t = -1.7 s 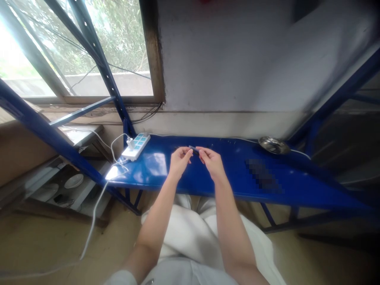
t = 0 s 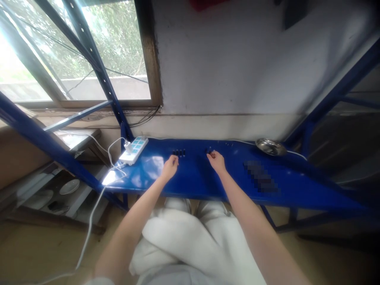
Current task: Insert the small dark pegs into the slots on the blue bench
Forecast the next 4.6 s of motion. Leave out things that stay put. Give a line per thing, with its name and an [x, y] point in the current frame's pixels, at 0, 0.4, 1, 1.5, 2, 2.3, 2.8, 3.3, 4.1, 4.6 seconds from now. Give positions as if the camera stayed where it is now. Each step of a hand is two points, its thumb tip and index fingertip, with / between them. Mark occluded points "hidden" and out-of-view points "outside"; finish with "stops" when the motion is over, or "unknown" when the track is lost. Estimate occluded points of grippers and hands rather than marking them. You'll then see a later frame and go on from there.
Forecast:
left hand: [177, 160]/[179, 160] [178, 163]/[179, 165] [177, 164]/[178, 165] [177, 165]/[178, 166] [177, 165]/[178, 166] [177, 165]/[178, 166] [177, 165]/[178, 166] [177, 165]/[178, 167] [177, 165]/[179, 167] [182, 158]/[180, 150]
right hand: [208, 154]/[209, 157] [207, 154]/[207, 156] [206, 154]/[207, 154] [209, 156]/[209, 155] [208, 156]/[209, 155] [210, 158]/[210, 156] [190, 159]/[189, 157] [184, 157]/[185, 153] [185, 155]/[184, 155] [186, 159]/[185, 160]

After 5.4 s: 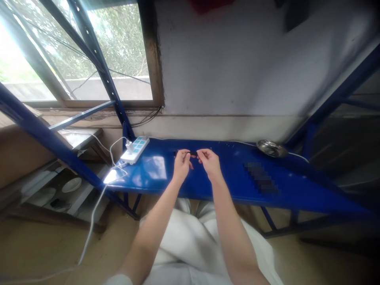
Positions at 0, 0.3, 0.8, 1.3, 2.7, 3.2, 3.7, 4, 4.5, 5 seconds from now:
small dark peg: [193, 154] [193, 154] [193, 155] [193, 157] [200, 155] [207, 156] stops
small clear tube: [197, 155] [198, 154] [198, 155] [196, 157] [203, 154] hidden hidden hidden [211, 157] [210, 157]
left hand: [190, 153]/[190, 153] [188, 153]/[189, 154] [188, 152]/[188, 162] [191, 157]/[189, 158] [179, 165]/[180, 163] [181, 167]/[182, 167] stops
right hand: [198, 151]/[197, 153] [198, 151]/[198, 153] [200, 153]/[200, 156] [196, 156]/[196, 157] [200, 154]/[202, 157] [206, 158]/[207, 160] [207, 158]/[207, 159] [206, 157]/[207, 158] [210, 158]/[211, 159] [209, 160]/[210, 159]

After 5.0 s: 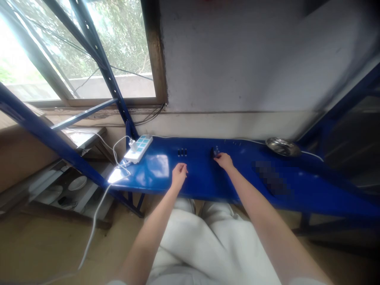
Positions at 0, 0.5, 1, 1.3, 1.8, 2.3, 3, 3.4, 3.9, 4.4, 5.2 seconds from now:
small dark peg: [186, 151] [186, 151] [186, 151] [186, 151] [186, 151] [186, 151] [198, 148] [198, 147] [195, 148] [195, 148] [197, 142]
small clear tube: [186, 155] [186, 155] [186, 155] hidden hidden hidden [203, 148] [203, 147] [200, 148] [200, 148] [203, 148]
left hand: [185, 166]/[187, 167] [185, 166]/[187, 167] [187, 167]/[188, 166] [192, 165]/[187, 153] [190, 158]/[184, 146] [187, 157]/[187, 148] [194, 149]/[196, 148] [196, 147]/[197, 147] [192, 144]/[190, 152] [192, 145]/[187, 153] [199, 144]/[198, 145]
right hand: [215, 159]/[216, 158] [216, 157]/[214, 158] [210, 162]/[207, 162] [209, 163]/[207, 162] [209, 162]/[207, 162] [210, 162]/[207, 162] [210, 156]/[207, 159] [205, 142]/[206, 155] [202, 143]/[205, 155] [202, 145]/[206, 155] [203, 151]/[202, 150]

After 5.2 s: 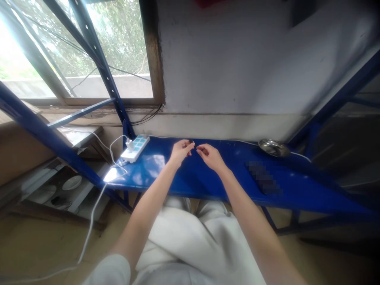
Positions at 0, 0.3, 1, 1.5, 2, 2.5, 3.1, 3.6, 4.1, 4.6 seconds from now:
small dark peg: [192, 142] [197, 135] [207, 156] stops
small dark peg: [178, 151] [178, 151] [178, 151] [178, 151] [178, 151] [178, 151] [178, 151] [179, 150] [195, 146] [185, 149]
small clear tube: [198, 147] [210, 143] [213, 158] [212, 158] [213, 158] [212, 158] hidden hidden hidden hidden
small clear tube: [178, 155] [178, 155] [178, 155] [178, 155] [178, 155] [178, 155] [178, 155] [187, 152] [199, 147] [189, 149]
left hand: [194, 143]/[193, 145] [201, 138]/[197, 140] [209, 159]/[208, 157] [207, 160]/[207, 160] [207, 159]/[207, 160] [197, 153]/[197, 149] [179, 150]/[178, 147] [180, 149]/[180, 150] [194, 145]/[194, 143] [180, 148]/[182, 152]
right hand: [198, 150]/[197, 150] [209, 148]/[210, 148] [213, 159]/[214, 160] [212, 160]/[213, 160] [213, 160]/[213, 160] [212, 161]/[212, 161] [210, 158]/[208, 157] [205, 156]/[203, 155] [205, 141]/[202, 151] [192, 143]/[195, 157]

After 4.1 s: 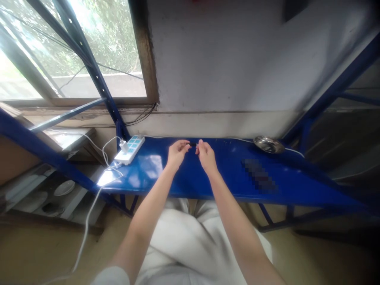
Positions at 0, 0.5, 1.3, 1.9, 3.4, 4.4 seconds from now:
small dark peg: [191, 146] [179, 150] [176, 150] [181, 146] [203, 160] [204, 160]
small clear tube: [195, 147] [184, 150] [184, 150] [204, 142] [209, 161] [211, 162]
left hand: [190, 146]/[189, 143] [175, 149]/[177, 153] [178, 151]/[177, 149] [185, 145]/[182, 144] [205, 160]/[202, 164] [173, 147]/[174, 141]
right hand: [201, 141]/[197, 151] [186, 144]/[190, 158] [187, 152]/[183, 151] [203, 147]/[204, 147] [209, 162]/[210, 162] [212, 163]/[213, 163]

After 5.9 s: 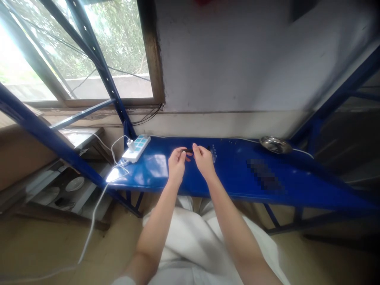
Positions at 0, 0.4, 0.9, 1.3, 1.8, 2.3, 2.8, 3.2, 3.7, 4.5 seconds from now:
small dark peg: [188, 150] [188, 150] [188, 150] [186, 149] [176, 147] [208, 159] [208, 162] stops
small clear tube: [192, 150] [193, 150] [193, 151] [192, 150] [197, 144] [223, 151] [216, 164] stops
left hand: [186, 152]/[186, 150] [184, 150]/[185, 151] [185, 150]/[184, 150] [183, 149]/[183, 148] [181, 148]/[180, 146] [213, 160]/[211, 159] [210, 163]/[209, 164] [210, 165]/[208, 164] [208, 165]/[211, 159] [199, 159]/[198, 159]
right hand: [193, 144]/[196, 158] [195, 146]/[198, 159] [195, 147]/[197, 159] [194, 151]/[194, 150] [202, 149]/[200, 148] [220, 156]/[221, 156] [216, 166]/[216, 165] stops

